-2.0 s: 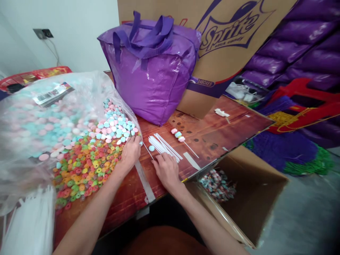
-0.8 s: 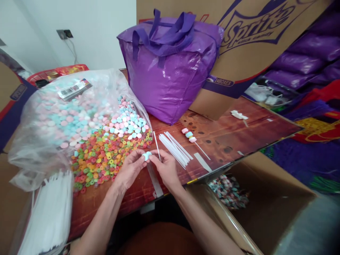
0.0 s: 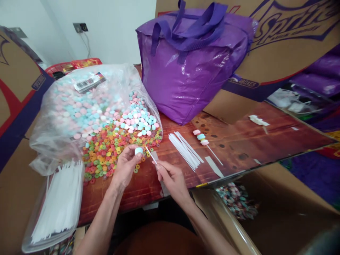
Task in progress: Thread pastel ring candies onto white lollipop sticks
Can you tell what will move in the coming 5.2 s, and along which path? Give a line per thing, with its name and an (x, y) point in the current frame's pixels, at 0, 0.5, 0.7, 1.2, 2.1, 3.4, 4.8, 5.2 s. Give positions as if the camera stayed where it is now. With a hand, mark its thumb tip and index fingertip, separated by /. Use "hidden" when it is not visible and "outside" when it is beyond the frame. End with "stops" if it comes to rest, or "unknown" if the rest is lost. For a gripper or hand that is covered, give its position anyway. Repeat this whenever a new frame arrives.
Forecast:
white lollipop stick: (152, 157) (145, 162) (144, 162) (142, 164) (164, 157) (153, 164) (159, 158) (158, 158)
blue and white marshmallow: (139, 152) (133, 151) (134, 151) (138, 153) (163, 154) (150, 161) (157, 155) (157, 155)
red ring candy: hidden hidden hidden hidden hidden (145, 153) (155, 150) (155, 150)
left hand: (144, 154)/(139, 150) (137, 152)/(135, 148) (135, 152)/(134, 147) (138, 157)/(139, 150) (153, 143)/(156, 141) (144, 153)/(144, 150) (141, 131)/(145, 132) (143, 132)/(145, 131)
right hand: (158, 165)/(152, 168) (151, 169)/(146, 167) (150, 170)/(144, 166) (146, 167)/(139, 166) (166, 159)/(162, 163) (158, 166)/(153, 170) (161, 159)/(159, 167) (161, 159)/(159, 167)

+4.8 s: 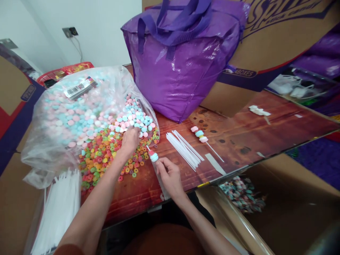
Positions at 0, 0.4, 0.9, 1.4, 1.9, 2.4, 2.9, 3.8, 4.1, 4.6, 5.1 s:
white lollipop stick: (156, 161) (155, 161) (153, 159) (151, 162) (149, 162) (152, 161) (161, 159) (150, 161) (151, 162) (149, 164) (148, 165)
blue and white marshmallow: (154, 157) (154, 158) (152, 155) (149, 158) (147, 158) (150, 157) (160, 156) (148, 158) (149, 158) (147, 160) (146, 162)
red ring candy: (151, 153) (151, 153) (149, 151) (147, 154) (144, 154) (148, 154) (157, 152) (145, 154) (146, 154) (144, 157) (144, 159)
white marshmallow: hidden hidden (143, 139) (141, 145) (142, 149) (146, 151) (156, 148) (143, 151) (144, 151) (141, 153) (142, 155)
left hand: (137, 134)/(140, 134) (138, 134)/(141, 133) (141, 139)/(144, 135) (142, 148)/(140, 143) (140, 152)/(144, 147) (142, 153)/(146, 148) (145, 142)/(148, 144) (138, 148)/(135, 147) (141, 150)/(137, 148) (136, 148)/(134, 147) (141, 151)/(134, 149)
right hand: (157, 162)/(157, 170) (157, 162)/(157, 170) (155, 159)/(154, 167) (153, 163)/(152, 170) (149, 162)/(151, 171) (154, 159)/(154, 169) (163, 159)/(163, 168) (152, 163)/(149, 168) (153, 162)/(150, 167) (151, 164)/(149, 170) (149, 165)/(149, 173)

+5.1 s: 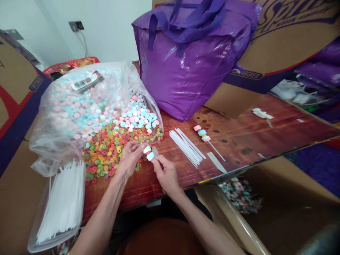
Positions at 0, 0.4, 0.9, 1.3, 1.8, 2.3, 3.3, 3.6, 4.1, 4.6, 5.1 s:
white lollipop stick: (152, 159) (159, 152) (165, 152) (167, 151) (168, 151) (161, 156) (157, 156) (156, 157) (156, 155) (160, 157) (212, 145)
blue and white marshmallow: (150, 156) (158, 148) (164, 148) (166, 148) (166, 147) (159, 153) (156, 153) (154, 153) (155, 151) (158, 153) (207, 140)
red ring candy: (149, 153) (156, 146) (162, 146) (164, 144) (165, 144) (157, 149) (154, 149) (153, 151) (153, 148) (155, 150) (205, 138)
white marshmallow: (147, 149) (154, 143) (161, 142) (162, 141) (163, 140) (155, 145) (153, 146) (151, 148) (151, 146) (154, 147) (203, 135)
yellow ring candy: (145, 146) (152, 139) (159, 138) (160, 137) (161, 137) (153, 142) (150, 143) (149, 145) (150, 143) (151, 144) (200, 133)
pink marshmallow: hidden hidden hidden (156, 123) (156, 123) (149, 135) (148, 140) (149, 142) (148, 141) (149, 142) (198, 131)
left hand: (147, 145)/(139, 143) (151, 135)/(147, 135) (150, 129)/(151, 124) (152, 124)/(157, 124) (155, 127)/(156, 119) (149, 140)/(150, 133) (147, 146)/(149, 137) (148, 144)/(150, 139) (147, 143)/(146, 136) (149, 144)/(149, 141) (130, 134)/(132, 131)
right hand: (154, 159)/(153, 167) (161, 152)/(162, 161) (166, 152)/(166, 161) (167, 151)/(166, 160) (168, 151)/(167, 160) (162, 156)/(161, 163) (159, 156)/(158, 164) (157, 157)/(156, 164) (157, 154)/(156, 162) (161, 157)/(156, 162) (212, 143)/(210, 144)

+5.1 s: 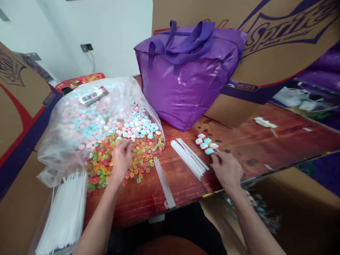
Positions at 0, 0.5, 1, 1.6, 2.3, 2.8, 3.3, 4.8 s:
white lollipop stick: hidden hidden hidden (156, 156) (152, 166) (149, 170) (148, 169) (162, 167)
pink and white marshmallow: hidden hidden hidden (142, 150) (140, 154) (137, 155) (141, 157) (161, 164)
left hand: (131, 144)/(134, 141) (129, 134)/(132, 132) (137, 141)/(139, 142) (146, 150)/(145, 148) (144, 156)/(140, 149) (139, 157)/(137, 151) (140, 160)/(141, 154) (153, 153)/(151, 150)
right hand: (214, 154)/(212, 154) (188, 156)/(186, 159) (186, 157)/(184, 160) (154, 162)/(153, 164) (155, 171)/(149, 169) (153, 173)/(147, 172) (152, 172)/(145, 170) (165, 170)/(161, 175)

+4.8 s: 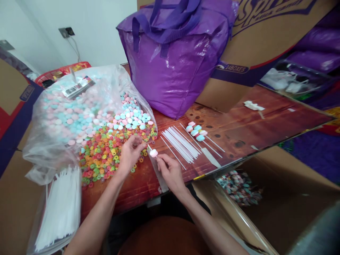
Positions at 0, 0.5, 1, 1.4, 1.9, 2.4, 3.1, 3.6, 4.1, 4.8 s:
white lollipop stick: (155, 156) (150, 161) (151, 154) (153, 156) (152, 156) (152, 153) (148, 157) (147, 159) (145, 158) (152, 157)
pink and white marshmallow: (154, 153) (147, 159) (149, 150) (152, 153) (150, 153) (150, 150) (145, 154) (144, 156) (143, 156) (149, 153)
orange ring candy: (144, 143) (143, 153) (147, 147) (149, 149) (148, 149) (148, 146) (141, 150) (141, 153) (144, 152) (147, 151)
pastel striped marshmallow: hidden hidden hidden hidden hidden (136, 123) (134, 142) (138, 149) (141, 153) (145, 149)
left hand: (146, 143)/(143, 141) (145, 156)/(144, 154) (142, 137)/(144, 142) (135, 125)/(138, 121) (140, 118)/(140, 116) (139, 126)/(138, 122) (138, 146)/(134, 139) (138, 152)/(139, 147) (140, 156)/(142, 151) (133, 135)/(135, 135)
right hand: (158, 158)/(155, 163) (153, 163)/(149, 167) (152, 153)/(153, 164) (154, 156)/(155, 166) (153, 156)/(153, 165) (154, 156)/(151, 157) (150, 159)/(145, 160) (149, 160)/(148, 167) (147, 157)/(145, 164) (153, 157)/(152, 165)

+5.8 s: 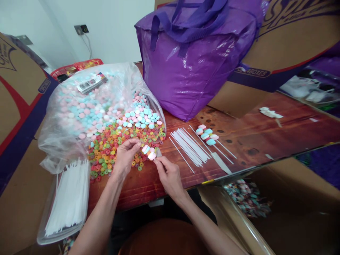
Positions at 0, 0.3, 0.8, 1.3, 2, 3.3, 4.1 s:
white lollipop stick: (154, 159) (153, 161) (156, 159) (162, 154) (162, 154) (162, 154) (156, 163)
pink and white marshmallow: (152, 155) (151, 157) (154, 156) (161, 150) (160, 150) (160, 150) (152, 159)
orange ring candy: (149, 152) (148, 154) (153, 153) (159, 147) (158, 147) (158, 147) (150, 156)
pastel striped marshmallow: (146, 149) (145, 151) (152, 150) (157, 143) (157, 143) (156, 143) (146, 153)
yellow-orange ring candy: (141, 145) (142, 147) (150, 147) (155, 140) (154, 140) (154, 140) (143, 149)
light blue marshmallow: hidden hidden hidden hidden hidden (145, 148) (135, 145)
left hand: (143, 143)/(139, 142) (142, 144)/(137, 142) (152, 146)/(146, 144) (141, 128)/(144, 125) (142, 121)/(145, 120) (143, 149)/(146, 146) (138, 146)/(135, 142)
right hand: (157, 161)/(153, 164) (156, 163)/(153, 168) (156, 160)/(156, 168) (164, 155)/(164, 163) (164, 155)/(164, 163) (163, 155)/(164, 164) (156, 164)/(155, 171)

